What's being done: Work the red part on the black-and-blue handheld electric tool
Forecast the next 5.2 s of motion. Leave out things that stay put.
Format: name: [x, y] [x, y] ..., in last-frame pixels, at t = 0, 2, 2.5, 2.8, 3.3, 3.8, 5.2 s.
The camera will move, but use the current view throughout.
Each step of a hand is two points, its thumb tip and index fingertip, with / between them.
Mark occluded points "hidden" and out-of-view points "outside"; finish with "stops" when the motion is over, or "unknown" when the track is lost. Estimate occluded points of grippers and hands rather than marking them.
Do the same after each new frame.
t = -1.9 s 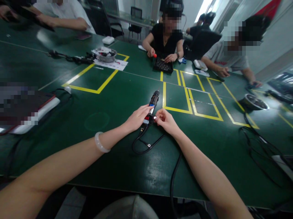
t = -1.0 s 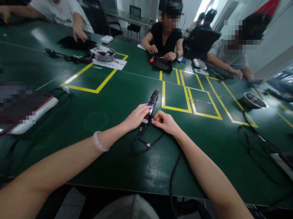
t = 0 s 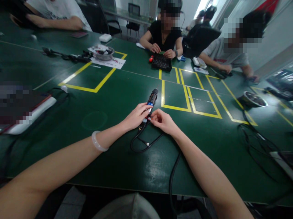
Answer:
black-and-blue corded electric screwdriver: [150, 106] hidden [89, 79] [98, 84] [116, 95] [143, 102] [147, 103]
right hand: [151, 121]/[153, 118] [159, 114]/[157, 115] [159, 114]/[157, 115] [158, 115]/[156, 115] [158, 114]/[157, 115] [151, 116]/[152, 114] [155, 115]/[154, 114]

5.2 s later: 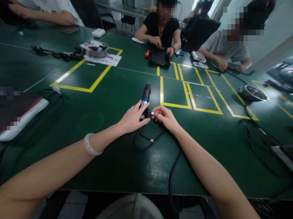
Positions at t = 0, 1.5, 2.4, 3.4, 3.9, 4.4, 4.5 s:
black-and-blue corded electric screwdriver: [145, 102] [145, 102] [146, 102] [121, 91] [98, 83] [76, 74] [76, 75]
left hand: [149, 119]/[148, 104] [149, 119]/[146, 101] [152, 116]/[151, 108] [130, 104]/[128, 99] unknown
right hand: [154, 114]/[153, 113] [150, 114]/[151, 114] [152, 110]/[153, 115] [160, 108]/[159, 110] [159, 109]/[158, 111] stops

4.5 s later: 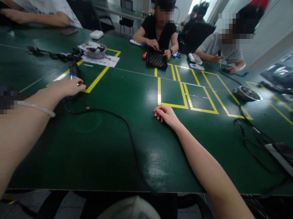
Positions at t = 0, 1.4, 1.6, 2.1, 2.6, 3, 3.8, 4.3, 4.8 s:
black-and-blue corded electric screwdriver: [74, 75] [142, 102] stops
left hand: [91, 84]/[81, 83] [150, 115]/[145, 110] [150, 117]/[146, 111] [147, 120]/[146, 107] [147, 120]/[144, 103] [144, 119]/[144, 104] [145, 120]/[144, 104] [145, 120]/[145, 104] [147, 119]/[146, 110]
right hand: [155, 110]/[155, 112] [149, 113]/[150, 114] [146, 115]/[149, 115] [149, 115]/[151, 113] [149, 115]/[150, 113] [149, 114]/[150, 112] [148, 114]/[149, 115] [147, 114]/[148, 112] [146, 114]/[144, 106]

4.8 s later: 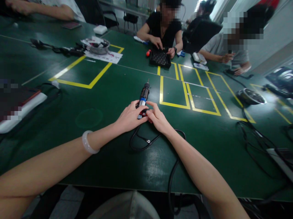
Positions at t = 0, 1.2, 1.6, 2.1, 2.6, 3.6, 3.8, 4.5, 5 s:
black-and-blue corded electric screwdriver: [143, 101] [89, 79] [76, 73] [79, 76] [117, 94] [144, 102] stops
left hand: [148, 117]/[147, 109] [98, 90]/[95, 87] [90, 85]/[83, 79] [95, 87]/[87, 83] [126, 105]/[122, 100] [147, 117]/[148, 106] [145, 118]/[148, 106] stops
right hand: [148, 112]/[145, 104] [156, 108]/[155, 110] [156, 109]/[154, 110] [156, 109]/[154, 111] [151, 108]/[154, 116] [151, 114]/[153, 113] [151, 114]/[153, 113] [147, 115]/[150, 113] [146, 116]/[150, 114]

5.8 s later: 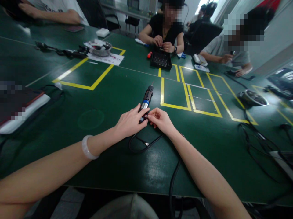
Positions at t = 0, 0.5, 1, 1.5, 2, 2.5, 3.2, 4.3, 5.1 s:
black-and-blue corded electric screwdriver: [145, 103] [145, 103] [145, 103] [144, 102] [120, 92] [86, 78] [80, 76] [145, 102] [147, 103]
left hand: [146, 119]/[148, 108] [150, 120]/[150, 111] [150, 118]/[149, 109] [147, 118]/[147, 109] [125, 105]/[123, 97] [96, 89]/[91, 83] [91, 86]/[87, 80] [151, 114]/[148, 108] [150, 120]/[149, 104]
right hand: [147, 117]/[150, 116] [152, 117]/[149, 116] [152, 117]/[148, 115] [159, 113]/[156, 112] [158, 113]/[155, 113] [158, 113]/[155, 113] [156, 113]/[154, 114] [150, 113]/[151, 114] [155, 116]/[154, 115]

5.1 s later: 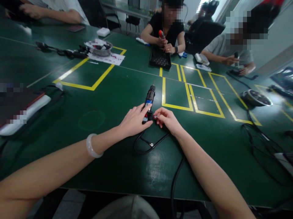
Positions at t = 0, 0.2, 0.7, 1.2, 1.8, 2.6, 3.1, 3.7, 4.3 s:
black-and-blue corded electric screwdriver: [148, 103] [148, 104] [148, 103] [148, 104] [148, 104] [149, 104] [149, 104] [147, 103] [111, 88]
left hand: [151, 121]/[151, 104] [151, 121]/[151, 105] [151, 121]/[151, 106] [151, 121]/[151, 106] [151, 121]/[151, 106] [151, 121]/[152, 107] [153, 119]/[152, 111] [147, 118]/[149, 111] [115, 98]/[114, 94]
right hand: [156, 117]/[155, 115] [155, 118]/[155, 116] [154, 121]/[154, 116] [153, 119]/[154, 114] [152, 120]/[154, 117] [153, 118]/[154, 116] [153, 119]/[154, 118] [157, 114]/[159, 114] [161, 110]/[163, 113]

